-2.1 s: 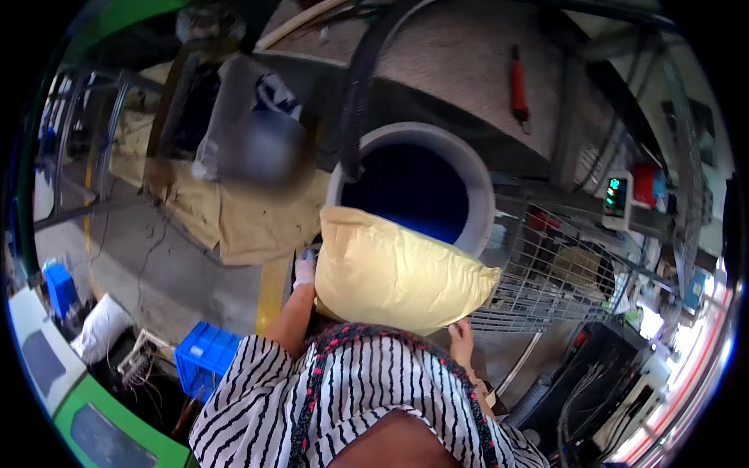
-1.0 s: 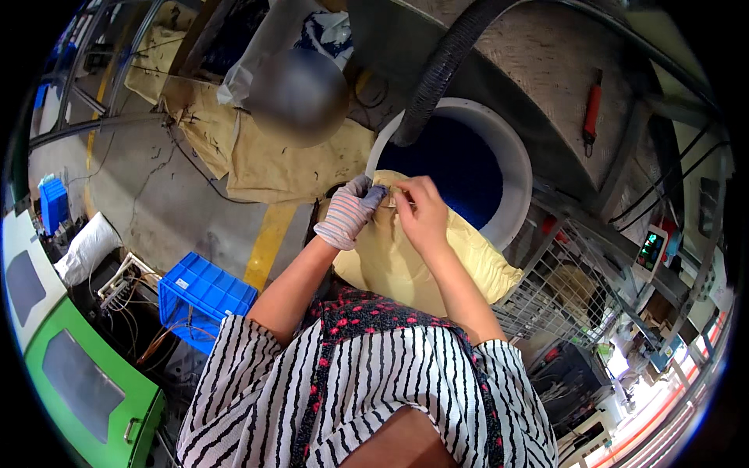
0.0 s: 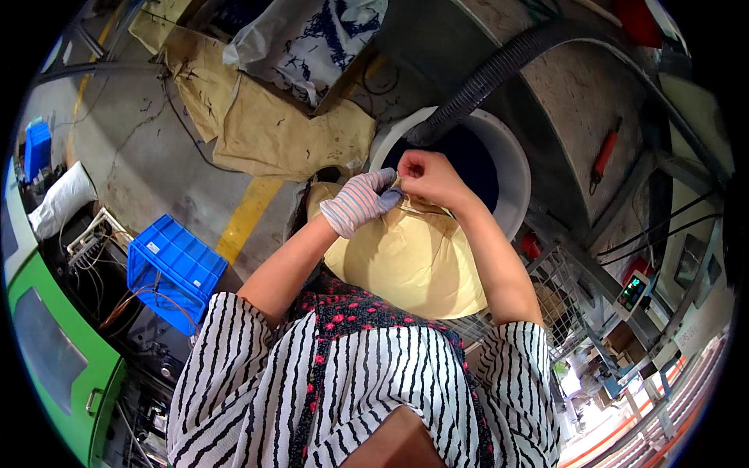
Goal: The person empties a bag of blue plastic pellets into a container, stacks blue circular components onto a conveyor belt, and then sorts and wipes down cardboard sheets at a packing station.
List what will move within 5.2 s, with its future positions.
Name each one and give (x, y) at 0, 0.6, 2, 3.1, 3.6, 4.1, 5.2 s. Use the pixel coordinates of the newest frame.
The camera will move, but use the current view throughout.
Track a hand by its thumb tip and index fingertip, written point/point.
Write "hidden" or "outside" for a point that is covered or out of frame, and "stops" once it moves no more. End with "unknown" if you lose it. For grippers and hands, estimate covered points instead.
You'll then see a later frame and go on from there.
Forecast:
yellow paper sack: (404, 255) (398, 253) (388, 247) (388, 245) stops
left hand: (399, 195)/(401, 186) (410, 191)/(400, 189) (396, 174)/(395, 168) (392, 172)/(395, 164) stops
right hand: (406, 183)/(406, 178) (415, 174)/(419, 169) (405, 180)/(404, 173) (402, 170)/(406, 167) stops

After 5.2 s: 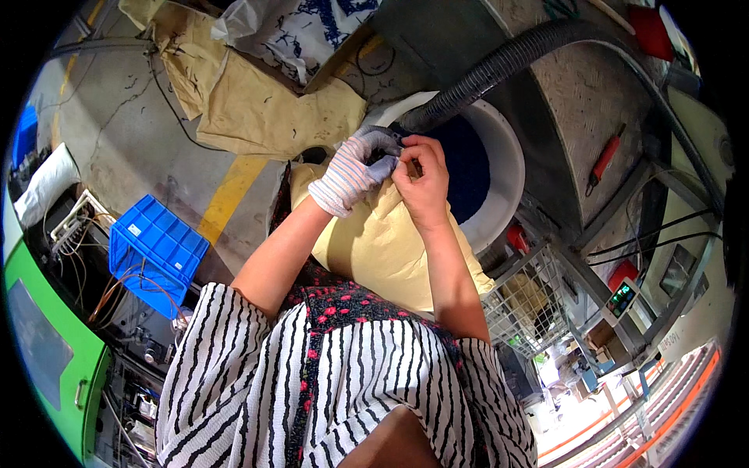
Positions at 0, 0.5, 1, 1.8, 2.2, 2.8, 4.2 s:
yellow paper sack: (383, 239) (381, 239) (381, 238) (412, 242) (427, 244) (454, 283) (401, 230)
white string: (398, 156) (396, 158) (396, 158) (537, 327) (477, 363) (525, 320) (473, 353)
left hand: (393, 163)/(395, 153) (392, 165)/(391, 154) (395, 164)/(395, 155) (401, 184)/(391, 142) (406, 182)/(425, 152) (486, 238)/(481, 250) (407, 202)/(419, 173)
right hand: (399, 164)/(406, 158) (398, 165)/(404, 159) (399, 165)/(404, 160) (599, 353)/(609, 351) (505, 428)/(502, 424) (549, 399)/(557, 388) (487, 433)/(490, 431)

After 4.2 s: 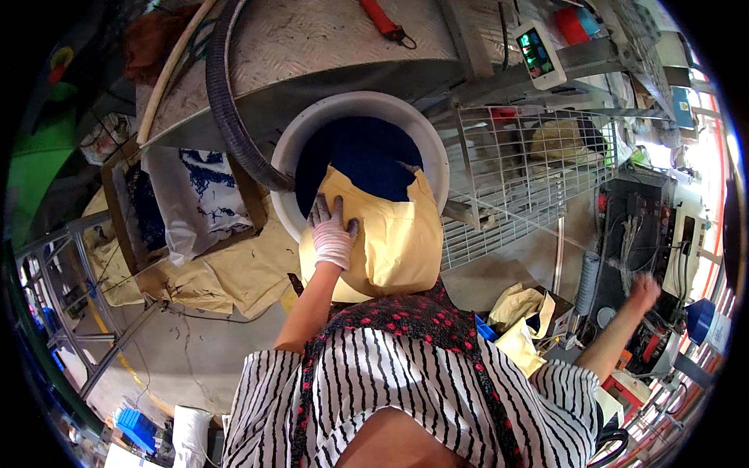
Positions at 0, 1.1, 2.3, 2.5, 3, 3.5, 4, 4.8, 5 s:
yellow paper sack: (374, 240) (388, 263) (366, 367) (359, 393) (504, 297) (508, 266) (393, 310) (278, 276) (278, 276)
white string: (562, 238) hidden hidden hidden hidden hidden hidden (246, 363) (222, 401)
left hand: (355, 221)/(337, 197) (296, 284)/(298, 281) (306, 356)/(317, 329) (289, 354)/(295, 322) (214, 170)/(300, 120) (149, 58)/(206, 47) (174, 103)/(199, 87) (262, 371)/(256, 367) (240, 413)/(233, 411)
right hand: (642, 285)/(643, 280) (406, 239)/(410, 233) (475, 334)/(459, 320) (480, 318)/(458, 303) (566, 92)/(546, 74) (564, 101)/(535, 83) (585, 67)/(566, 66) (229, 368)/(233, 361) (192, 382)/(197, 381)

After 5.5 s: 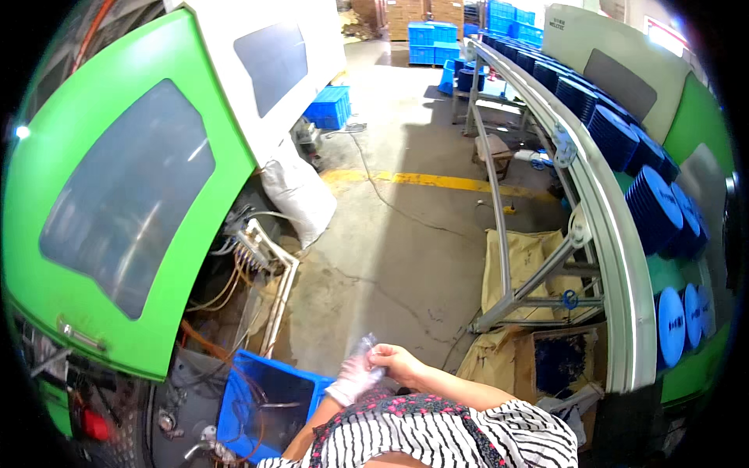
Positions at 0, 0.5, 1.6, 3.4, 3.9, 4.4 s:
white string: (367, 353) (384, 186) (398, 75) (437, 34) (446, 37) hidden
left hand: (380, 362)/(374, 346) (387, 202)/(386, 194) (402, 70)/(404, 70) (439, 49)/(442, 49) (445, 34)/(450, 34) (446, 38)/(452, 39)
right hand: (368, 360)/(364, 358) (378, 190)/(373, 183) (405, 62)/(406, 66) (434, 17)/(433, 16) (443, 27)/(445, 25) (443, 31)/(450, 32)

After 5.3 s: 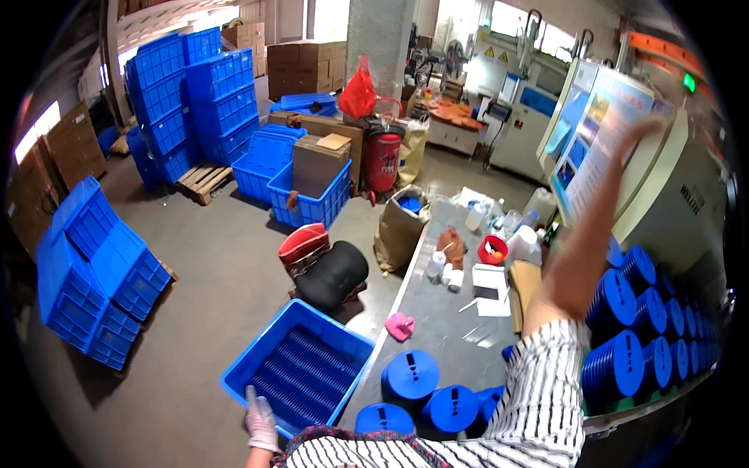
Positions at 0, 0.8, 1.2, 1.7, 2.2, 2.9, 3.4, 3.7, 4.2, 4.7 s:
stack of blue reels: (612, 369) (612, 369) (612, 369) (616, 372) (678, 342) (675, 344) (677, 297) (564, 312) (392, 340) (473, 323)
stack of blue reels: (653, 365) (653, 365) (653, 365) (653, 365) (653, 365) (647, 378) (630, 347) (508, 364) (373, 385) hidden
left hand: (267, 395)/(255, 382) (366, 414)/(364, 392) (459, 413)/(465, 389) (612, 334)/(611, 336) (659, 328)/(670, 311) (662, 323)/(656, 341) (639, 311)/(634, 325) (525, 297)/(534, 300) (348, 343)/(353, 335) (439, 318)/(445, 313)
right hand: (594, 100)/(603, 84) outside/(450, 452) (592, 443)/(606, 422) (642, 369)/(623, 358) (704, 343)/(693, 332) (679, 366)/(669, 353) (681, 346)/(665, 333) (583, 347)/(557, 327) (439, 353)/(421, 346) (493, 326)/(481, 321)

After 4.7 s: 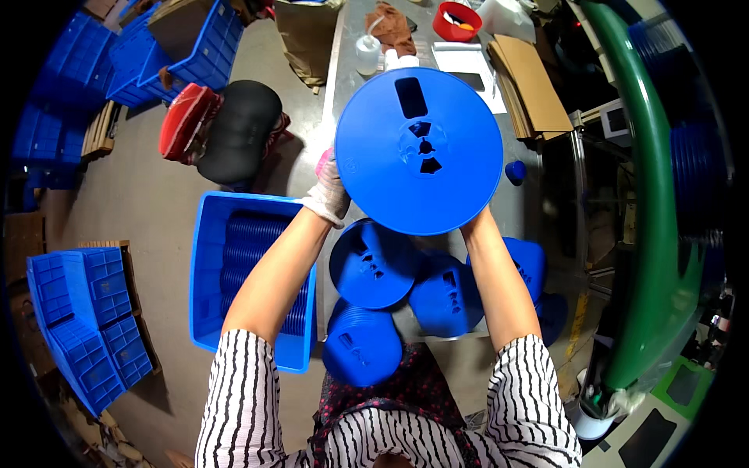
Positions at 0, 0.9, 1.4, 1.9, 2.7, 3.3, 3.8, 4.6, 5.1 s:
stack of blue reels: (419, 151) (420, 172) stops
stack of blue reels: (696, 164) (696, 164) (696, 164) (675, 144) hidden hidden hidden (510, 336) (499, 323)
stack of blue reels: (724, 220) (724, 220) (724, 220) (724, 220) (724, 220) (710, 248) (678, 407) hidden hidden
left hand: (355, 154)/(366, 142) (346, 152)/(360, 160) (399, 109)/(413, 117) (677, 71)/(654, 78) unknown
right hand: (460, 150)/(436, 142) (491, 189)/(472, 183) (476, 467)/(467, 441) (723, 187)/(694, 155) unknown

